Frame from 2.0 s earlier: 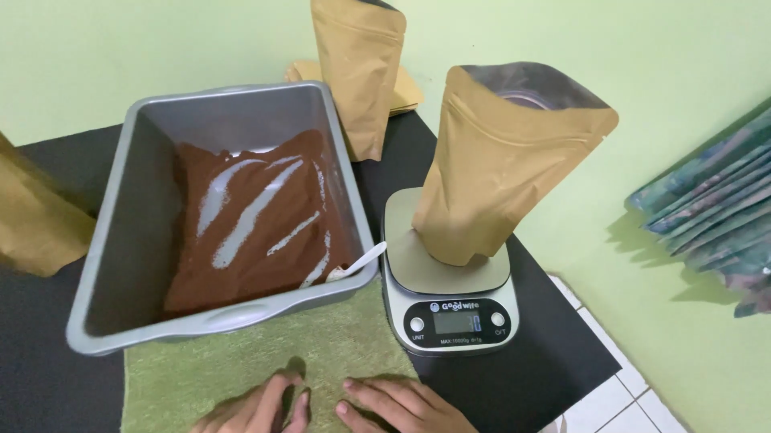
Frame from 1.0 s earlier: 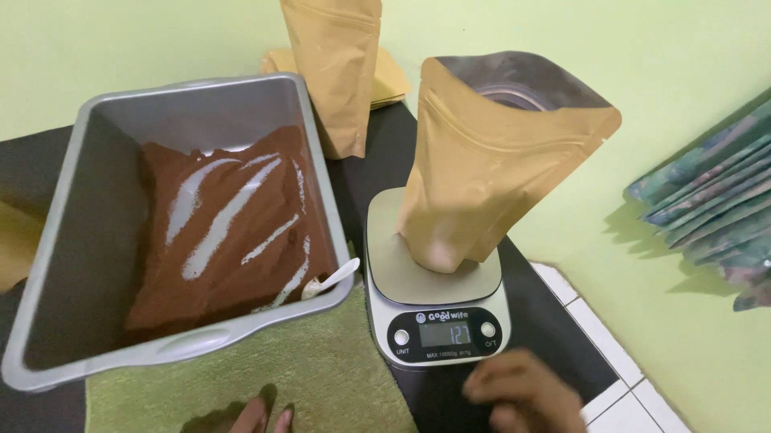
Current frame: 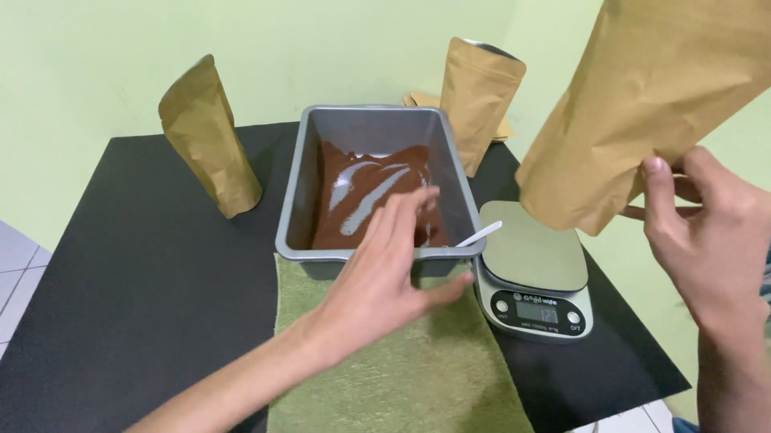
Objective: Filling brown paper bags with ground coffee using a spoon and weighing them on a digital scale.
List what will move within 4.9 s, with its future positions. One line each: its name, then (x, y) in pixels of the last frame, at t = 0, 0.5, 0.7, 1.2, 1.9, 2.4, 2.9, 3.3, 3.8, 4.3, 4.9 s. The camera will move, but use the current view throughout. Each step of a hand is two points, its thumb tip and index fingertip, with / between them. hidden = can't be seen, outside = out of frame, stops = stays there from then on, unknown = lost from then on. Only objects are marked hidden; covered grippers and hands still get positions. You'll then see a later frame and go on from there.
brown paper pouch: (638, 102) (383, 94) (371, 87) (342, 82) (352, 82) (337, 86) (336, 81) (379, 111) (362, 88) (359, 72) (351, 80)
white plastic spoon: (478, 236) (478, 236) (478, 236) (433, 225) (384, 191) (375, 208) (430, 126) (453, 11) (427, 107) (394, 218) (440, 110)
left hand: (476, 283)/(438, 193) (416, 152)/(356, 92) (395, 134)/(347, 85) (353, 127)/(315, 94) (362, 135)/(314, 86) (357, 120)/(303, 86) (363, 124)/(323, 91) (380, 160)/(359, 125) (370, 141)/(334, 100) (369, 133)/(323, 88) (365, 130)/(329, 101)
right hand: (650, 161)/(652, 183) (406, 137)/(425, 153) (423, 204)/(436, 194) (470, 205)/(436, 207) (396, 193)/(397, 195) (401, 199)/(399, 217) (458, 127)/(457, 147) (494, 7)/(488, 32) (462, 121)/(458, 112) (423, 226)/(415, 215) (473, 114)/(466, 125)

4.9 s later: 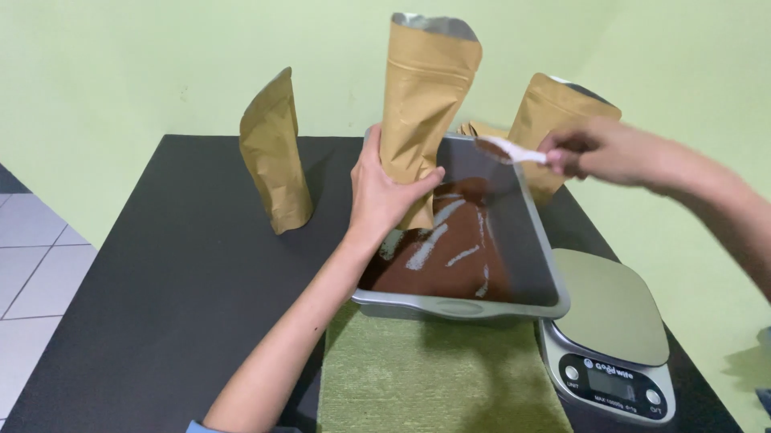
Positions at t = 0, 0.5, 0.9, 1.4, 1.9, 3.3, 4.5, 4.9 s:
brown paper pouch: (424, 111) (457, 140) (432, 104) (432, 98) (413, 93) (449, 204) (485, 388) (768, 284)
white plastic spoon: (516, 152) (526, 55) (479, 198) (421, 254) (505, 173) (529, 295) stops
left hand: (441, 170)/(402, 133) (453, 201)/(428, 151) (445, 173)/(400, 116) (444, 164)/(392, 106) (438, 156)/(389, 113) (546, 319)/(445, 227) (428, 397)/(437, 374) (437, 423)/(441, 365)
right hand: (556, 161)/(543, 172) (602, 55)/(585, 51) (517, 216)/(507, 193) (444, 253)/(443, 251) (538, 178)/(530, 191) (570, 307)/(557, 275) (570, 418)/outside (770, 334)/(759, 346)

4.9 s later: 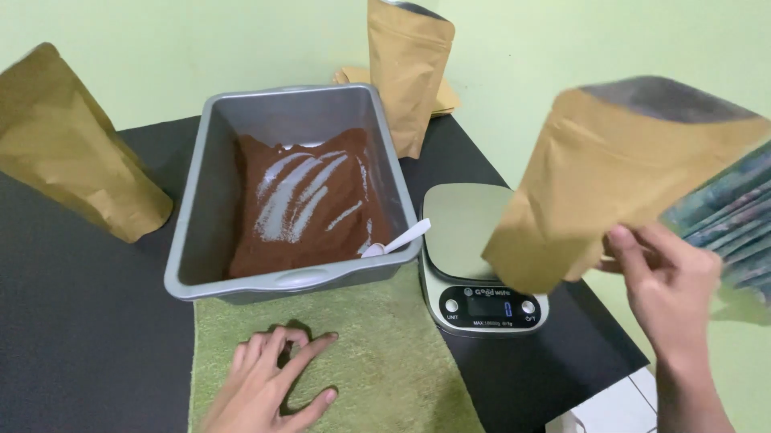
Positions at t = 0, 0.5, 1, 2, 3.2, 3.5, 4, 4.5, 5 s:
brown paper pouch: (608, 180) (534, 155) (534, 155) (534, 155) (302, 119) (311, 129) (293, 114) (318, 128) (315, 137)
white plastic spoon: (396, 241) (396, 241) (396, 241) (396, 241) (396, 241) (396, 241) (380, 239) (323, 67) hidden
left hand: (333, 393)/(333, 335) (342, 424)/(332, 329) (318, 368)/(336, 328) (293, 367)/(317, 344) (323, 186)/(250, 105) (316, 181)/(265, 127) (286, 169)/(232, 131) (300, 184)/(258, 136) (295, 184)/(264, 136)
right hand: (613, 229)/(607, 242) (554, 260)/(559, 235) (377, 413)/(364, 358) (510, 351)/(508, 340) (303, 168)/(325, 186) (311, 184)/(336, 188) (404, 227)/(401, 222) (369, 71)/(357, 63) (327, 96)/(337, 112)

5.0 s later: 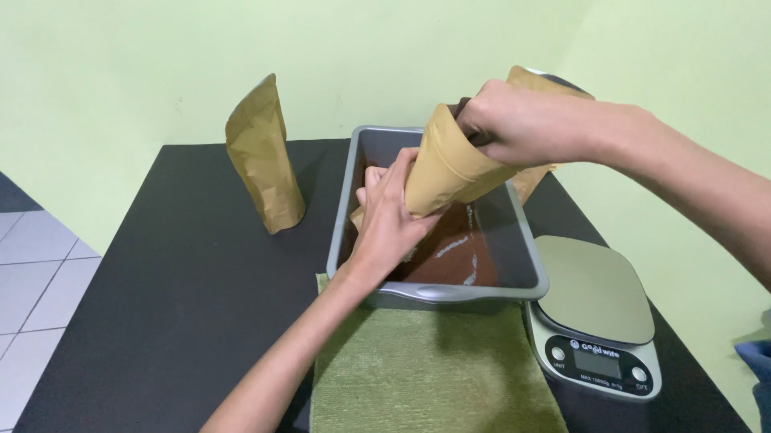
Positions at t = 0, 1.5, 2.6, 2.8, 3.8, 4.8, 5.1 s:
brown paper pouch: (443, 171) (436, 166) (410, 156) (407, 153) (439, 168) (391, 150) (367, 120)
white plastic spoon: hidden (491, 108) (548, 96) (548, 101) hidden (531, 193) (503, 284)
left hand: (445, 206)/(430, 163) (447, 203)/(411, 159) (434, 185)/(387, 145) (431, 182)/(386, 145) (446, 203)/(418, 156) (430, 174)/(371, 133) (445, 166)/(345, 106)
right hand: (491, 140)/(497, 153) (532, 87)/(532, 109) (593, 84)/(590, 98) (597, 93)/(598, 93) (464, 138)/(453, 147) (582, 203)/(569, 187) (521, 278)/(521, 281)

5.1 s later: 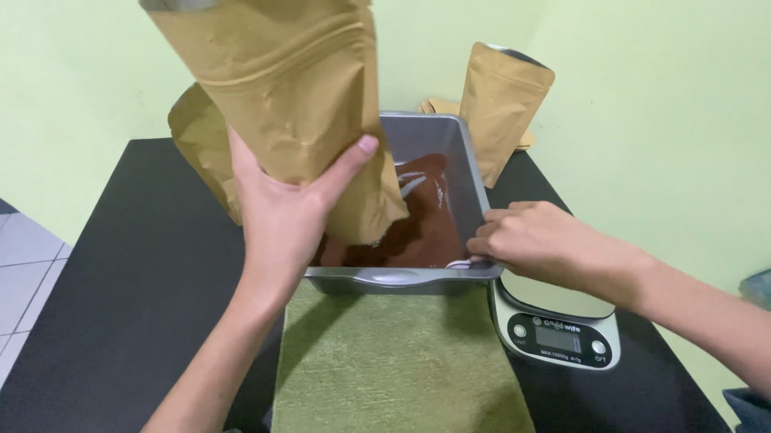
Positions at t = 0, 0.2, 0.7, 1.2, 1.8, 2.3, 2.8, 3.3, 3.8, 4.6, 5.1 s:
brown paper pouch: (307, 102) (367, 181) (447, 355) (493, 323) (623, 198) (618, 196) (618, 196) (618, 196) (636, 207) (427, 323) (418, 329)
white plastic spoon: (465, 262) (474, 262) (507, 261) stops
left hand: (370, 145)/(273, 88) (429, 268)/(350, 154) (404, 429)/(397, 346) (428, 381)/(431, 354) (411, 371)/(418, 359) (411, 408)/(420, 336) (414, 415)/(425, 334) (414, 409)/(427, 331) (431, 380)/(445, 357) (438, 427)/(434, 345) (426, 385)/(417, 333)
right hand: (483, 256)/(483, 259) (477, 271)/(461, 260) (486, 374)/(480, 371) (547, 345)/(533, 343) (640, 226)/(635, 255) (468, 385)/(449, 364) (454, 397)/(438, 363) (482, 383)/(461, 359) (657, 231)/(650, 229) (483, 340)/(465, 339) (470, 324)/(478, 320)

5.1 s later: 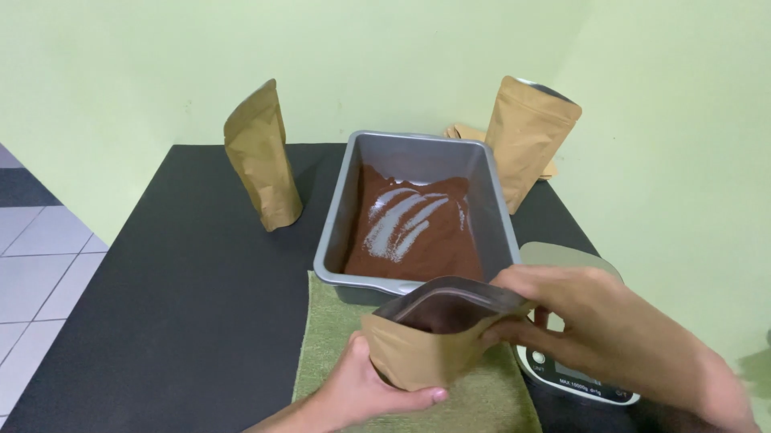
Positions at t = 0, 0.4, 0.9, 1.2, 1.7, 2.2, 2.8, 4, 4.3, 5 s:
brown paper pouch: (436, 339) (442, 352) (438, 354) (438, 355) (459, 366) (467, 372) (453, 369) (447, 370) (450, 373) (457, 365)
left hand: (443, 394)/(435, 343) (440, 370)/(419, 383) (424, 329)/(421, 327) (423, 328)/(414, 337) (453, 357)/(427, 350) (434, 343)/(429, 347) (465, 342)/(432, 346) (445, 346)/(421, 338) (437, 337)/(419, 354) (423, 334)/(406, 354)
right hand: (490, 336)/(498, 332) (502, 314)/(515, 326) (491, 322)/(501, 320) (489, 315)/(533, 332) (475, 348)/(478, 335) (475, 346)/(478, 346) (467, 346)/(476, 339) (466, 343)/(472, 339) (468, 341)/(475, 343) (487, 328)/(509, 339)

